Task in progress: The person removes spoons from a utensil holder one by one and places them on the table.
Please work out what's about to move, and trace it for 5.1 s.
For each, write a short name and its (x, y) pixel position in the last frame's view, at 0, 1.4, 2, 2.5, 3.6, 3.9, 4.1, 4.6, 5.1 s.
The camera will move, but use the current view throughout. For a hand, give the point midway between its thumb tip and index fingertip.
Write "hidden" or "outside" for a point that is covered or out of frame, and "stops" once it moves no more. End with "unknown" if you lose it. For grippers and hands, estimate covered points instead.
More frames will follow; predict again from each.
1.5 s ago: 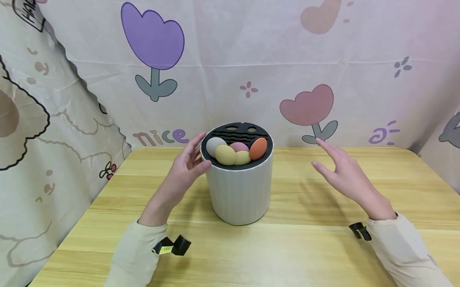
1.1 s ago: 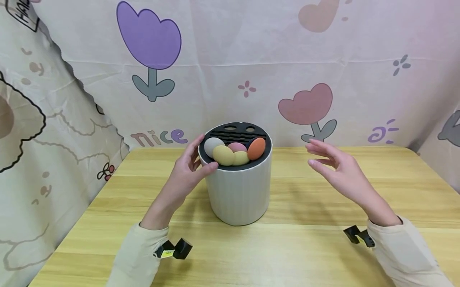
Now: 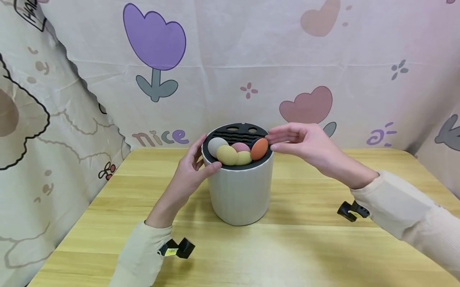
orange spoon: (259, 148) (263, 133) (262, 128) (262, 110) (299, 99) (308, 97) (304, 119) (295, 140) (292, 152)
right hand: (266, 140) (261, 132) (260, 126) (261, 106) unknown

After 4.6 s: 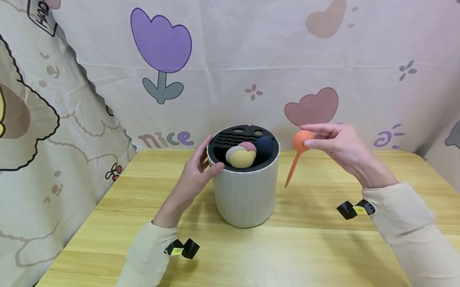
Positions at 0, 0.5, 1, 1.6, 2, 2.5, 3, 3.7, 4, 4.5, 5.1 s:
orange spoon: (300, 142) (298, 154) (293, 164) (290, 172) (287, 183) (283, 188) stops
right hand: (299, 135) (295, 148) (289, 165) (288, 173) (284, 184) (280, 188) (281, 188) (286, 179) (286, 163) (289, 141) (270, 136)

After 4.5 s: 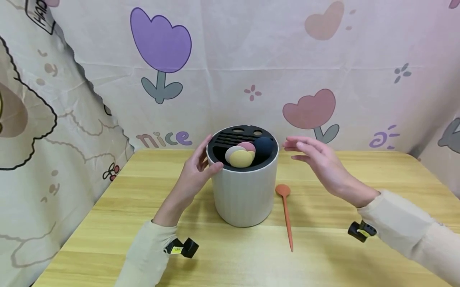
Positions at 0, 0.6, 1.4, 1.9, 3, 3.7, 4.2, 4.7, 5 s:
dark blue spoon: (264, 145) (264, 145) (262, 147) (262, 145) (273, 108) (285, 112) (293, 116) (299, 141) (299, 144)
right hand: (288, 141) (270, 136) (259, 147) (262, 147) (272, 107) unknown

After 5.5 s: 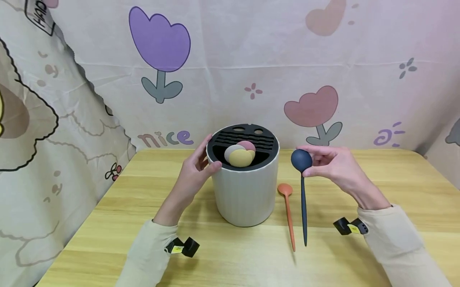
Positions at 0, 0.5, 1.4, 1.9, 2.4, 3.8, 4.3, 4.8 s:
dark blue spoon: (301, 160) (301, 162) (301, 172) (301, 181) (303, 188) stops
right hand: (295, 161) (295, 165) (296, 174) (296, 182) (296, 188) (295, 175) (292, 151) (277, 138)

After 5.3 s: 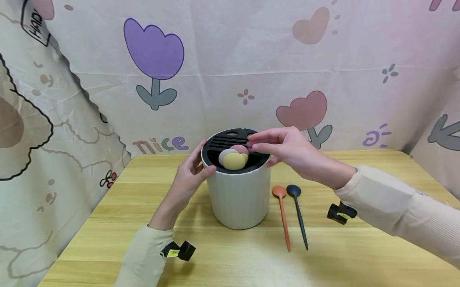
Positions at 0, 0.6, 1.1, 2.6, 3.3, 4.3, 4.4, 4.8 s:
pink spoon: (240, 148) (238, 149) (240, 149) hidden (265, 75) (269, 114) (269, 119) (270, 134)
right hand: (248, 144) (236, 150) (239, 154) unknown

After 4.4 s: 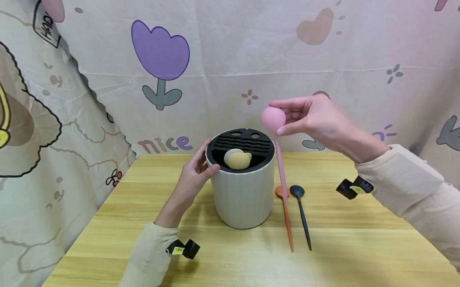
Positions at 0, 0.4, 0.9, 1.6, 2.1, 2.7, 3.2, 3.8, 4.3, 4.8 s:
pink spoon: (273, 119) (274, 134) (286, 154) (298, 171) (308, 181) (312, 188) stops
right hand: (270, 118) (273, 133) (284, 154) (297, 172) (306, 182) (309, 189) (308, 190) (308, 182) (293, 166) (283, 150)

